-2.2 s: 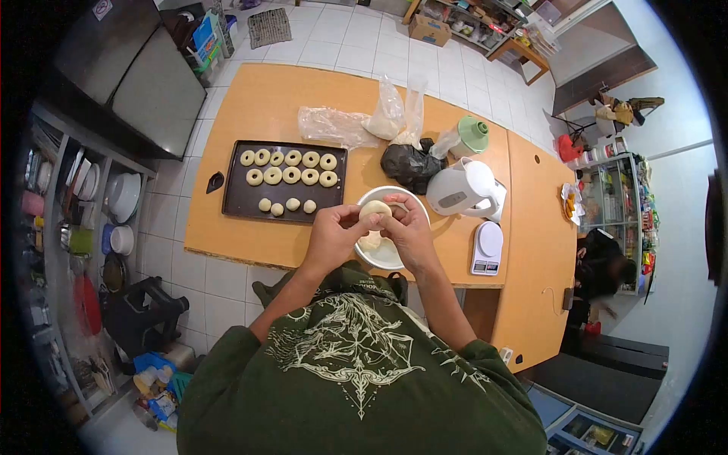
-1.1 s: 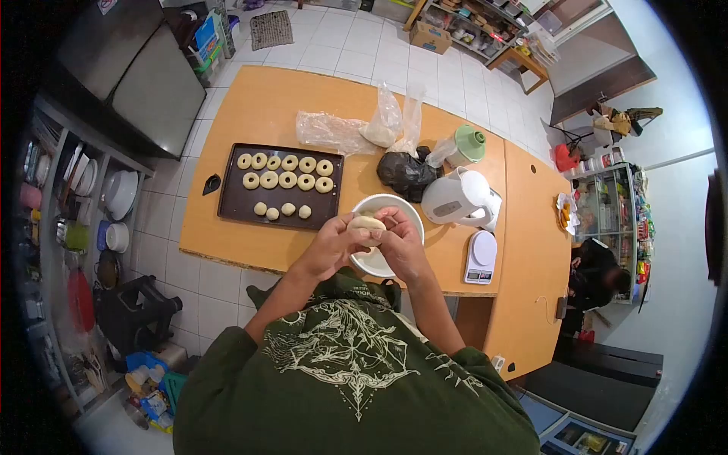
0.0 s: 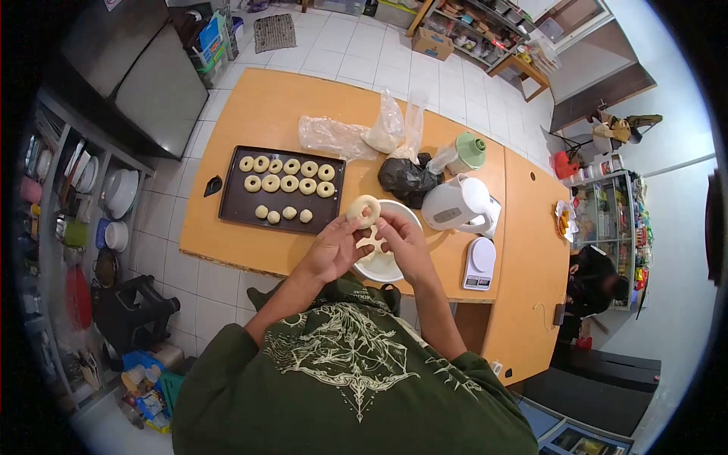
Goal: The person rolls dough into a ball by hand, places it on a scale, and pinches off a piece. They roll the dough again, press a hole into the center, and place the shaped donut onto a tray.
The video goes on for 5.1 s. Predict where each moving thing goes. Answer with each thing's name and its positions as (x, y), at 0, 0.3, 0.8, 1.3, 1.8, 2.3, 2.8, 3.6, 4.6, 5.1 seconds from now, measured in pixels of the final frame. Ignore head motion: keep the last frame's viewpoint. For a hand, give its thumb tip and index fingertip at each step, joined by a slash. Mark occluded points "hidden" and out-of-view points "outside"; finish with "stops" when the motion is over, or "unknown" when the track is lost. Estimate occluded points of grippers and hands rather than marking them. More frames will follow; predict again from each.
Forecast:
ring-shaped dough piece: (363, 212) (365, 220) (368, 227) (372, 225) (376, 224) (378, 224) (378, 221) (369, 228) (359, 220) (363, 233)

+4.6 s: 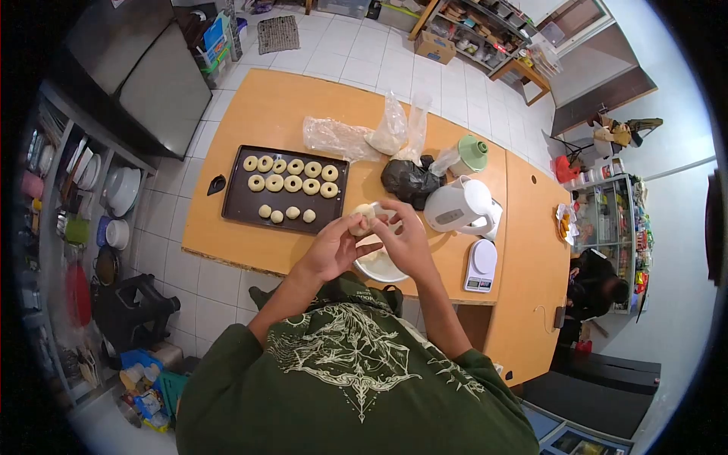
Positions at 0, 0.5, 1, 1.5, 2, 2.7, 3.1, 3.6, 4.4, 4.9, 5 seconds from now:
ring-shaped dough piece: (364, 218) (368, 232) (361, 243) (358, 231) (349, 235) (353, 239) (352, 234) (351, 235) (353, 238) stops
left hand: (355, 210)/(374, 213) (352, 215)/(372, 224) (344, 201)/(382, 210) (321, 193)/(374, 189) (316, 192)/(372, 188) unknown
right hand: (373, 224)/(379, 208) (376, 225)/(375, 212) (369, 235)/(367, 223) (357, 251)/(364, 230) (351, 253)/(355, 238) (350, 257)/(355, 242) (353, 255)/(358, 240) stops

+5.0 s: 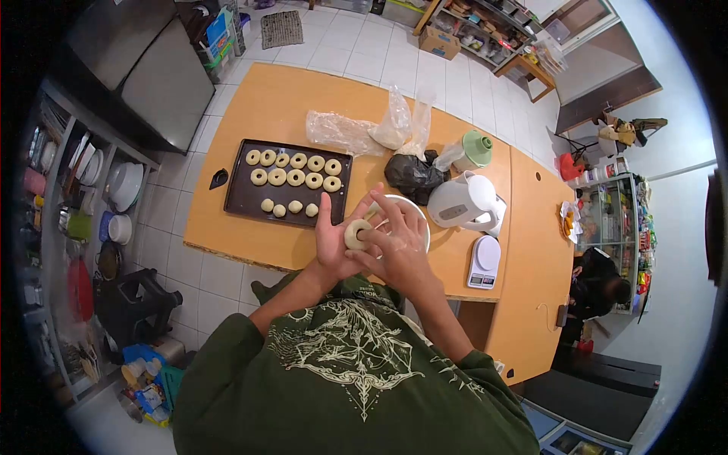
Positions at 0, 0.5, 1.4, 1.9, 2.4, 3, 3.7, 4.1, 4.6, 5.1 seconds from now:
ring-shaped dough piece: (359, 234) (357, 235) (354, 235) (358, 238) (350, 237) (373, 220) (377, 227) (378, 236) (369, 220) (378, 225)
right hand: (359, 252)/(363, 234) (357, 253)/(362, 236) (355, 256)/(359, 239) (352, 256)/(360, 239) (358, 247)/(363, 229) (378, 224)/(383, 208) (385, 221)/(383, 210) (383, 226)/(373, 216) (374, 226)/(372, 215) (387, 226)/(386, 215)

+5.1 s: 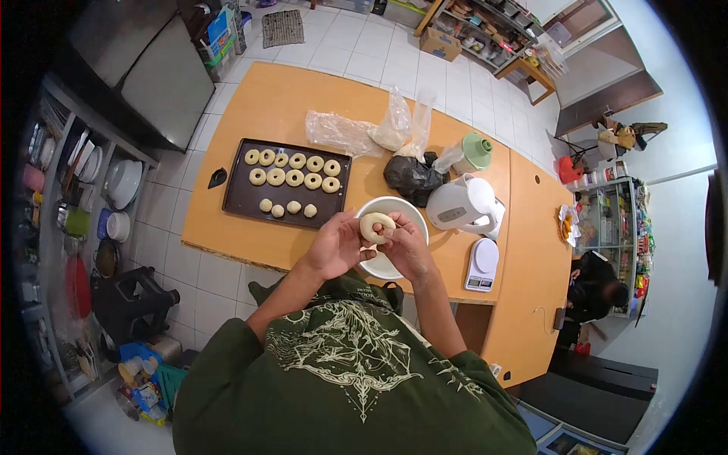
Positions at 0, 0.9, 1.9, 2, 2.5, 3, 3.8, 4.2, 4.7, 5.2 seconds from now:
left hand: (353, 211)/(377, 219) (353, 212)/(374, 218) (365, 224)/(374, 219) (364, 224)/(375, 219) (354, 216)/(366, 214) (347, 210)/(365, 209) (350, 213)/(366, 216) (351, 211)/(367, 216) (354, 215)/(362, 210) (351, 218)/(357, 211)
right hand: (386, 229)/(385, 217) (386, 219)/(377, 217) (380, 216)/(375, 213) (379, 217)/(375, 215) (375, 217)/(369, 210) (378, 217)/(373, 203) (369, 224)/(367, 206) (376, 226)/(374, 206) (376, 221)/(373, 206) (377, 218)/(369, 209)

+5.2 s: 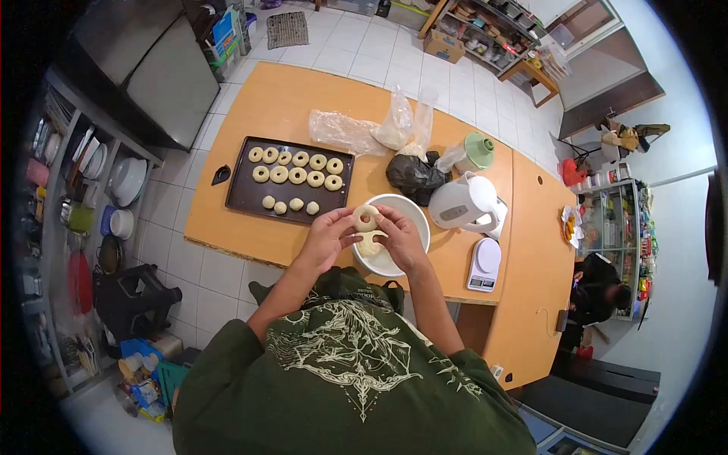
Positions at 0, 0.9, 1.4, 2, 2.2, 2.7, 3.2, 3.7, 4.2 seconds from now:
ring-shaped dough piece: (365, 217) (318, 215) (252, 190) (249, 176) (249, 175) (247, 173) stops
left hand: (352, 213)/(359, 207) (301, 219)/(303, 209) (238, 188)/(240, 183) (238, 169)/(238, 169) (238, 166)/(238, 168) (238, 164)/(238, 165) (241, 165)/(244, 167) (279, 187)/(282, 188) (303, 197)/(308, 198)
right hand: (378, 213)/(371, 205) (325, 212)/(320, 202) (252, 185)/(253, 180) (247, 169)/(252, 166) (248, 167)/(254, 163) (248, 166)/(252, 163) (247, 165)/(251, 156) (305, 200)/(309, 192) (309, 210)/(316, 199)

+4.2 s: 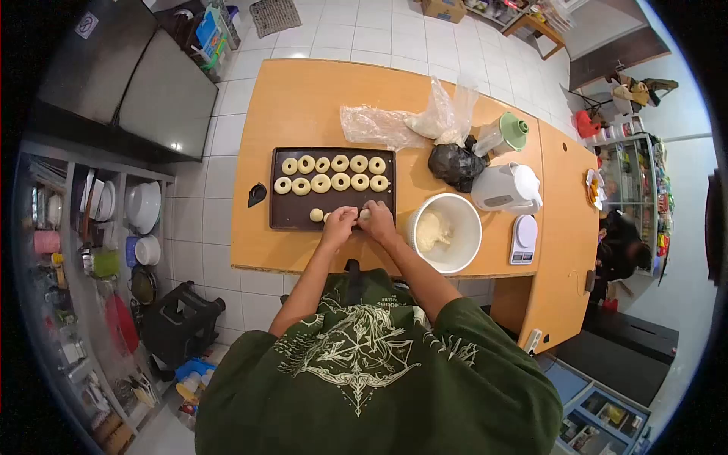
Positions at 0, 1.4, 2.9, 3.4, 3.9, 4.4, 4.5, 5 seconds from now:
round dough ball: (365, 214) (474, 246) (487, 251) (482, 250) (481, 248) (478, 246) (479, 245) (483, 249)
left hand: (355, 208)/(357, 205) (466, 208)/(501, 207) (485, 210)/(518, 215) (475, 211)/(511, 214) (471, 209)/(507, 210) (470, 207)/(507, 207) (470, 208)/(506, 206) (477, 204)/(519, 208)
right hand: (359, 216)/(365, 204) (471, 272)/(481, 242) (481, 279)/(492, 246) (473, 282)/(481, 251) (473, 279)/(481, 249) (471, 280)/(477, 253) (470, 279)/(475, 253) (480, 275)/(488, 248)

